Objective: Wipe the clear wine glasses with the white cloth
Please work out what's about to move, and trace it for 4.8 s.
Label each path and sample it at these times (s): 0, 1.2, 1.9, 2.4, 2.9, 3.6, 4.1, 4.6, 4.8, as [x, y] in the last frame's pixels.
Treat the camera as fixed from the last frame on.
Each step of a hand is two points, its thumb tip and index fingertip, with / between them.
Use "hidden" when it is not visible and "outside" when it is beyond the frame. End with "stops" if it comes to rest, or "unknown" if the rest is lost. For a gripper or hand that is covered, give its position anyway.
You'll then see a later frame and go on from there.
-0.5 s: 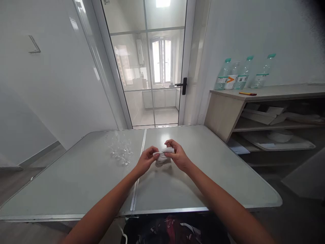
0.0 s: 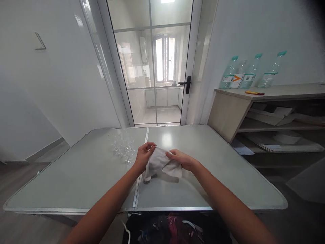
white cloth: [161, 165] [172, 147] [171, 149] [175, 147] [168, 155] [166, 158] stops
clear wine glass: [128, 149] [128, 149] [135, 150] [159, 150] [162, 151] [159, 159] [162, 158] [157, 161] [159, 160]
left hand: [156, 147]/[156, 147] [126, 153]/[120, 151] [141, 149]/[135, 143] [159, 156]/[157, 148] [159, 159]/[160, 149] [160, 154]/[161, 159] [162, 161]/[163, 152] [161, 160]/[163, 162] [162, 162]/[164, 160]
right hand: [165, 157]/[166, 161] [175, 145]/[177, 146] [176, 145]/[176, 146] [178, 142]/[177, 142] [168, 153]/[167, 140] [170, 160]/[163, 151] [166, 154]/[163, 149] [164, 157]/[160, 151] [165, 156]/[161, 151]

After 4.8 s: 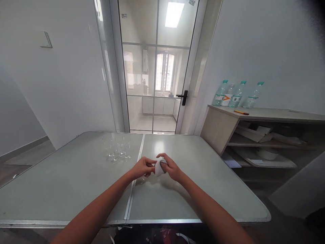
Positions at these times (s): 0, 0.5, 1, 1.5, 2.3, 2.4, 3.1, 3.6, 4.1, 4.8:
white cloth: [160, 167] [160, 168] [168, 158] [164, 157] [164, 164] [162, 165] [159, 163] [162, 162] stops
clear wine glass: [155, 168] [154, 170] [162, 161] [159, 160] [154, 168] [154, 167] [156, 162] [157, 160] [158, 163] [159, 164]
left hand: [158, 170]/[160, 169] [159, 169]/[162, 170] [162, 165]/[160, 156] [156, 166]/[156, 155] [154, 164]/[156, 167] [153, 163]/[153, 169] [150, 166]/[156, 156] [156, 165]/[156, 156] [157, 166]/[158, 163] [156, 167]/[158, 157]
right hand: [161, 164]/[157, 159] [161, 163]/[157, 158] [174, 152]/[171, 150] [167, 154]/[165, 151] [165, 170]/[157, 161] [166, 171]/[155, 162] [163, 167]/[158, 152] [164, 166]/[159, 155] [164, 163]/[160, 151] [166, 161]/[162, 150]

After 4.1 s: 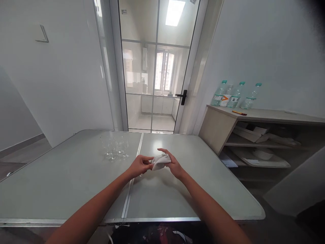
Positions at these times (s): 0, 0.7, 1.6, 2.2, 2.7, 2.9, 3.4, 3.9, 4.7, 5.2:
white cloth: [161, 161] [163, 161] [168, 168] [169, 164] [165, 162] [169, 163] [172, 162] [170, 165] [165, 168] [164, 153]
clear wine glass: [156, 162] [157, 163] [159, 162] [160, 161] [159, 161] [160, 160] [163, 162] [162, 163] [161, 170] [151, 153]
left hand: [155, 165]/[157, 162] [154, 166]/[156, 156] [156, 167]/[158, 156] [154, 166]/[158, 156] [157, 164]/[156, 159] [158, 166]/[156, 159] [160, 166]/[160, 161] [160, 168]/[160, 160] [160, 175]/[158, 167] [152, 155]/[146, 160]
right hand: [162, 162]/[158, 151] [164, 160]/[160, 149] [168, 171]/[175, 165] [170, 164]/[171, 155] [168, 167]/[169, 161] [170, 164]/[171, 155] [174, 163]/[175, 154] [171, 166]/[171, 157] [162, 160]/[159, 162] [163, 159]/[160, 150]

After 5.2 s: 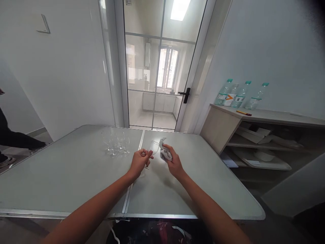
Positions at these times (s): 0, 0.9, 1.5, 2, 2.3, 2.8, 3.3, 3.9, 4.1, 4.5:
white cloth: [165, 151] [168, 167] [169, 152] [164, 169] [168, 166] [156, 160] [156, 162] [166, 155] [156, 161] [158, 166]
clear wine glass: [152, 150] [165, 166] [154, 153] [161, 169] [165, 166] [157, 154] [156, 154] [157, 156] [154, 158] [153, 158]
left hand: [153, 152]/[147, 157] [159, 169]/[155, 172] [155, 155]/[147, 160] [154, 175]/[157, 177] [159, 171]/[156, 174] [155, 160]/[156, 159] [150, 152]/[152, 147] [157, 157]/[154, 151] [155, 158]/[155, 156] [153, 155]/[152, 151]
right hand: [165, 157]/[161, 148] [164, 157]/[165, 163] [170, 151]/[169, 146] [161, 164]/[164, 167] [164, 157]/[166, 163] [157, 157]/[154, 152] [159, 160]/[158, 161] [172, 153]/[167, 149] [159, 162]/[155, 149] [162, 165]/[159, 164]

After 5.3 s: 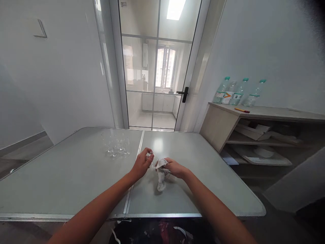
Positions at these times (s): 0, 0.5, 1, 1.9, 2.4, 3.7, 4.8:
white cloth: [161, 174] [161, 161] [163, 163] [163, 157] [169, 156] [169, 159] [166, 160]
clear wine glass: [153, 161] [154, 158] [158, 163] [158, 160] [157, 160] [161, 162] [160, 159]
left hand: [153, 155]/[153, 156] [155, 160]/[150, 153] [160, 169]/[159, 159] [158, 164]/[156, 154] [157, 162]/[154, 152] [162, 168]/[162, 158] [160, 165]/[159, 154]
right hand: [159, 167]/[160, 172] [164, 152]/[161, 155] [162, 157]/[162, 157] [164, 156]/[165, 158] [169, 153]/[168, 151] [164, 156]/[167, 154] [164, 151]/[164, 156]

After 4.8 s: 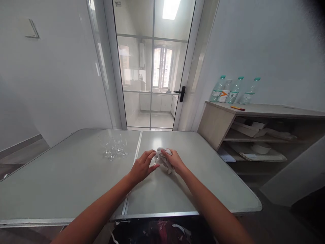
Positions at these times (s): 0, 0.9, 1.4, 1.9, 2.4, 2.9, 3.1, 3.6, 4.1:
white cloth: [165, 160] [166, 160] [166, 160] [167, 162] [159, 174] [168, 166] [175, 165] [163, 157] [164, 158]
clear wine glass: [158, 159] [157, 159] [155, 158] [151, 152] [153, 158] [168, 146] [175, 144] stops
clear wine glass: [123, 146] [123, 146] [123, 146] [123, 146] [123, 146] [123, 146] [123, 146] [128, 148] [143, 155]
left hand: [158, 165]/[157, 154] [157, 164]/[156, 153] [155, 163]/[153, 152] [152, 157]/[149, 147] [154, 158]/[154, 146] [134, 145]/[130, 138] [128, 144]/[125, 139] [134, 144]/[135, 143] [144, 147]/[143, 145]
right hand: [162, 151]/[162, 156] [162, 153]/[163, 152] [165, 153]/[165, 152] [171, 157]/[169, 156] [163, 172]/[151, 164] [172, 166]/[165, 156] [178, 160]/[172, 154] [170, 153]/[167, 156] [164, 153]/[164, 153]

